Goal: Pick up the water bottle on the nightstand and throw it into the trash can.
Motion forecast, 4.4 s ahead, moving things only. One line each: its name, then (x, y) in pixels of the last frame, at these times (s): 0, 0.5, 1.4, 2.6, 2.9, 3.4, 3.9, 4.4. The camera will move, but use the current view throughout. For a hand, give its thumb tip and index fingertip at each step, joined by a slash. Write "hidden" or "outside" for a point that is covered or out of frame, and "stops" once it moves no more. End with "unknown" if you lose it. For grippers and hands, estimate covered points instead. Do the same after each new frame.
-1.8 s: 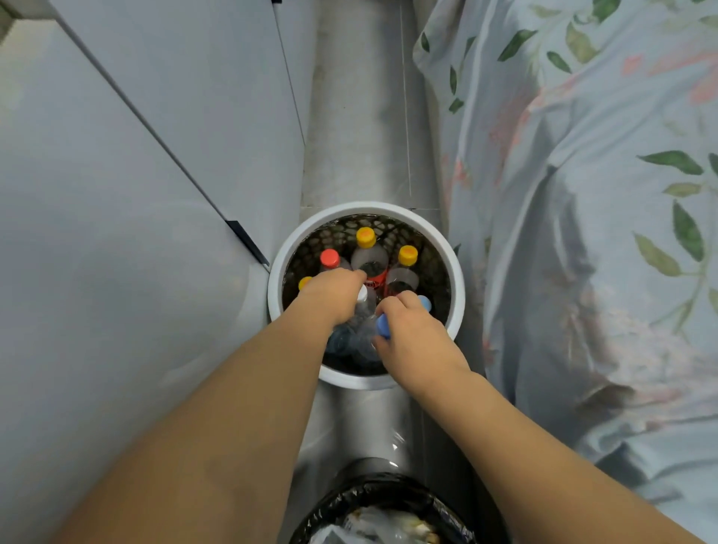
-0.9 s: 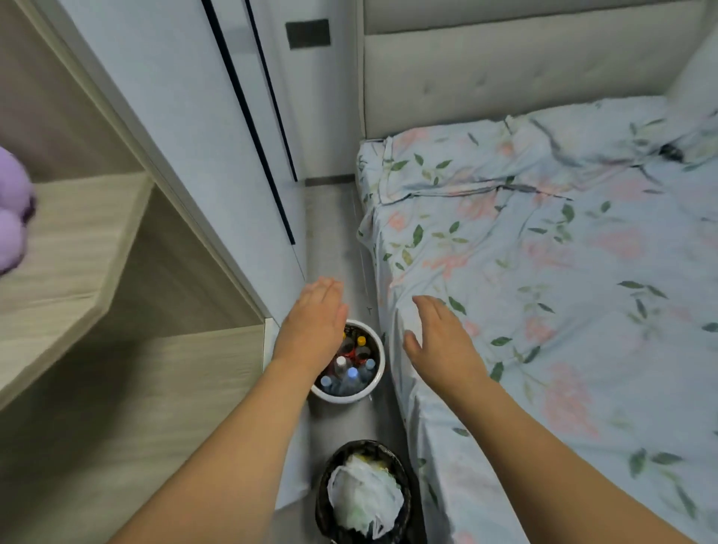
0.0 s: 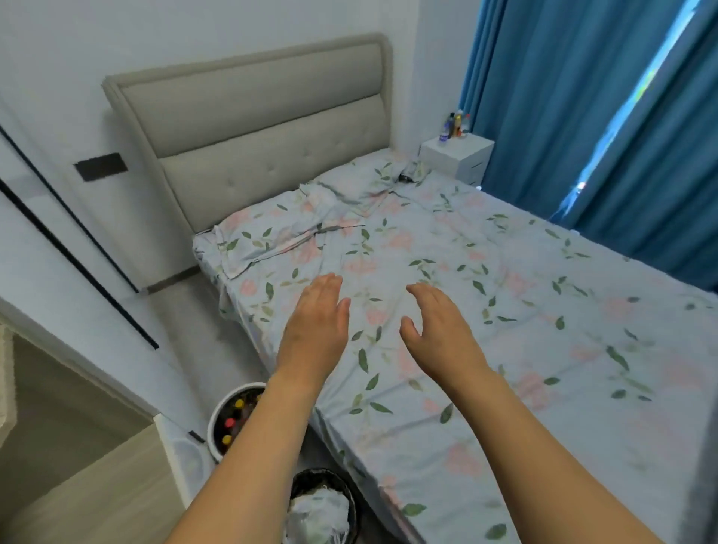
left hand: (344, 302)/(337, 277) (701, 385)/(687, 348) outside outside outside outside outside outside
right hand: (406, 312)/(408, 280) outside outside outside outside outside outside outside

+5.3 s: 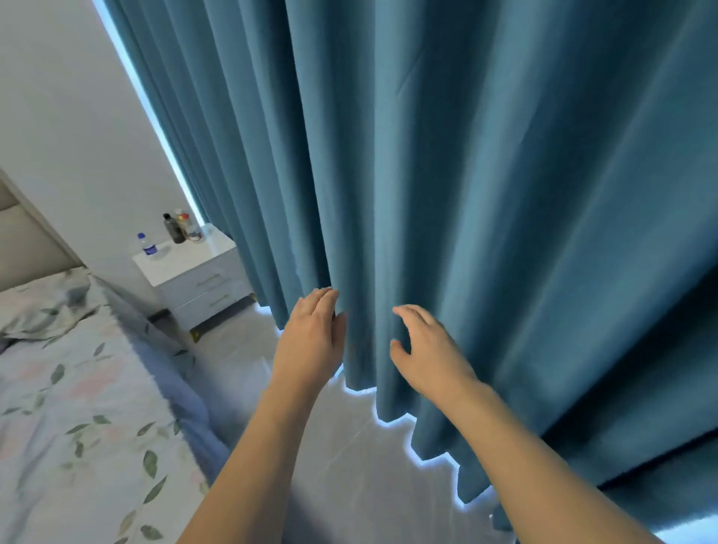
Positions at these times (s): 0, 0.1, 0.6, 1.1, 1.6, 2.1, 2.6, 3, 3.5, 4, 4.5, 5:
dark bottle with black cap: (174, 229) (174, 229) (174, 229) (174, 229) (174, 229) (174, 229) (174, 229) (179, 223) (152, 208) (72, 164) outside outside
yellow tea bottle with white cap: (184, 223) (184, 223) (184, 223) (184, 223) (184, 223) (184, 223) (184, 223) (187, 221) (165, 198) (94, 159) outside outside
left hand: (338, 316)/(336, 297) (302, 302)/(297, 285) (188, 257)/(179, 243) (158, 192)/(148, 183) (109, 169)/(102, 162) (117, 148)/(111, 142) (141, 177)/(140, 175) (172, 213)/(172, 212) (144, 193)/(140, 191) (61, 141)/(46, 138) outside outside
right hand: (396, 334)/(395, 302) (358, 317)/(356, 288) (238, 250)/(232, 232) (195, 189)/(188, 177) (147, 171)/(143, 162) (152, 151)/(150, 147) (166, 172)/(166, 171) (180, 208)/(182, 207) (159, 185)/(160, 184) (85, 139)/(81, 136) outside outside

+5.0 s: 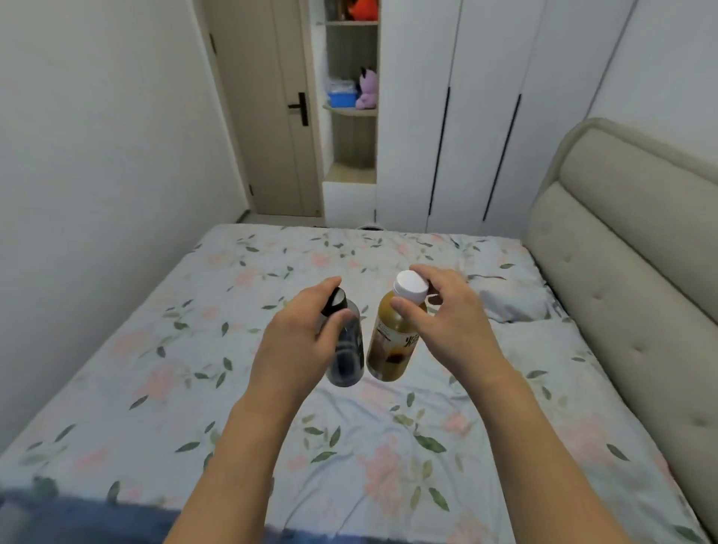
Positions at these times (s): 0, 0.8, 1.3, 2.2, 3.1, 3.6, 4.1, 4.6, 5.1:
dark bottle with black cap: (344, 341) outside outside outside outside outside outside outside (19, 148)
yellow tea bottle with white cap: (395, 330) outside outside outside outside outside outside outside (17, 142)
left hand: (344, 311)/(337, 275) outside outside outside outside outside outside outside outside/(3, 110)
right hand: (395, 296)/(408, 264) outside outside outside outside outside outside outside (10, 123)/(12, 112)

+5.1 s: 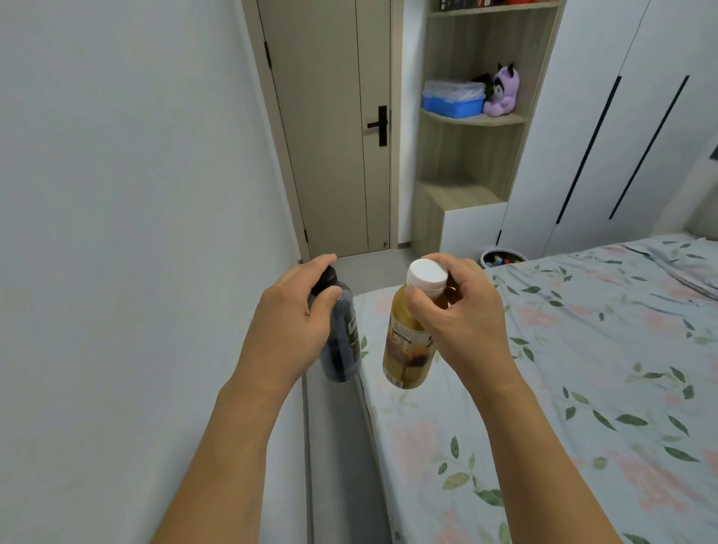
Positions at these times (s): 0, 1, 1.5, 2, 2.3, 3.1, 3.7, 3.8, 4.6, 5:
dark bottle with black cap: (338, 330) (332, 196) (328, 158) (328, 142) (336, 127) (337, 108) (360, 108) (371, 107) (455, 108) (492, 130)
yellow tea bottle with white cap: (412, 329) (374, 187) (358, 150) (354, 131) (358, 115) (352, 100) (371, 99) (381, 99) (465, 103) (501, 125)
left hand: (334, 285)/(335, 252) (330, 163)/(336, 148) (324, 132)/(329, 120) (326, 120)/(331, 109) (335, 108)/(339, 98) (336, 94)/(340, 86) (361, 96)/(365, 89) (373, 96)/(377, 89) (460, 97)/(467, 90) (498, 117)/(506, 113)
right hand: (405, 288)/(422, 259) (371, 164)/(381, 150) (357, 135)/(364, 123) (354, 118)/(360, 109) (360, 106)/(364, 96) (357, 93)/(360, 87) (379, 95)/(382, 88) (390, 96)/(393, 89) (476, 100)/(482, 93) (512, 122)/(518, 117)

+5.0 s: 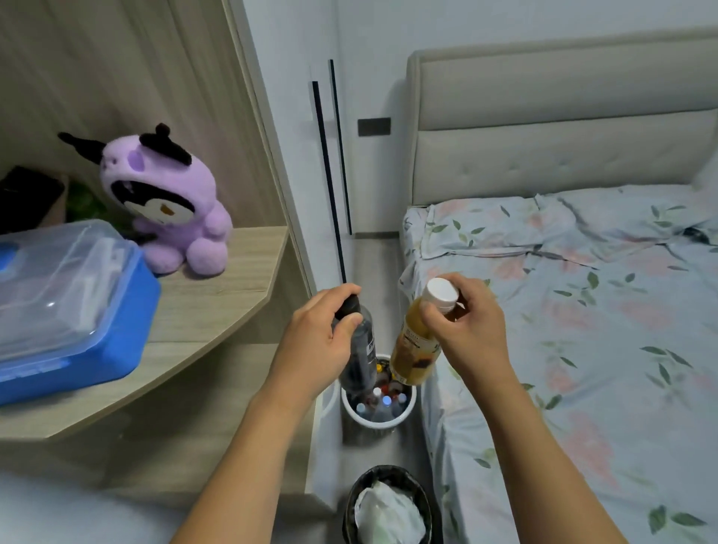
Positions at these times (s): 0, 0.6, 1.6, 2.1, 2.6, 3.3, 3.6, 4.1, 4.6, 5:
dark bottle with black cap: (357, 348) (368, 372) (373, 402) (373, 402) (373, 402) hidden hidden hidden hidden hidden
yellow tea bottle with white cap: (420, 338) (403, 365) (393, 391) (393, 391) (393, 391) hidden hidden hidden hidden hidden
left hand: (355, 315)/(361, 288) (369, 350)/(368, 341) (369, 367)/(366, 365) (406, 295)/(401, 280) (501, 274)/(490, 239) outside unknown
right hand: (424, 305)/(429, 283) (400, 352)/(401, 346) (396, 364)/(400, 361) (438, 309)/(441, 293) (618, 319)/(640, 279) outside unknown

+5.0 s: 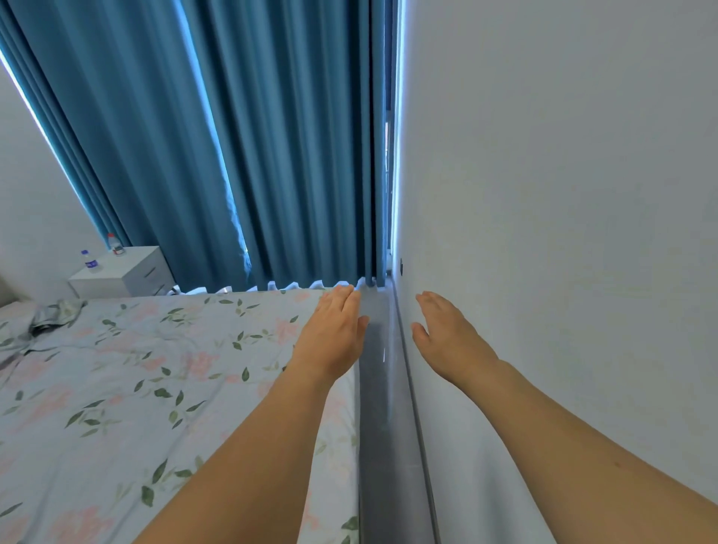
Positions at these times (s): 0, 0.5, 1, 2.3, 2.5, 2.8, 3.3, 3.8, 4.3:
left hand: (365, 313)/(359, 288) (372, 248)/(370, 235) (364, 212)/(360, 203) (358, 164)/(354, 158) (358, 154)/(354, 148) (359, 150)/(356, 144) (349, 143)/(345, 138) (345, 134)/(341, 129) (336, 133)/(332, 130)
right hand: (415, 319)/(418, 289) (413, 247)/(415, 230) (398, 214)/(401, 202) (380, 166)/(381, 158) (379, 156)/(379, 148) (380, 151)/(380, 145) (368, 143)/(368, 138) (362, 135)/(363, 130) (350, 134)/(349, 129)

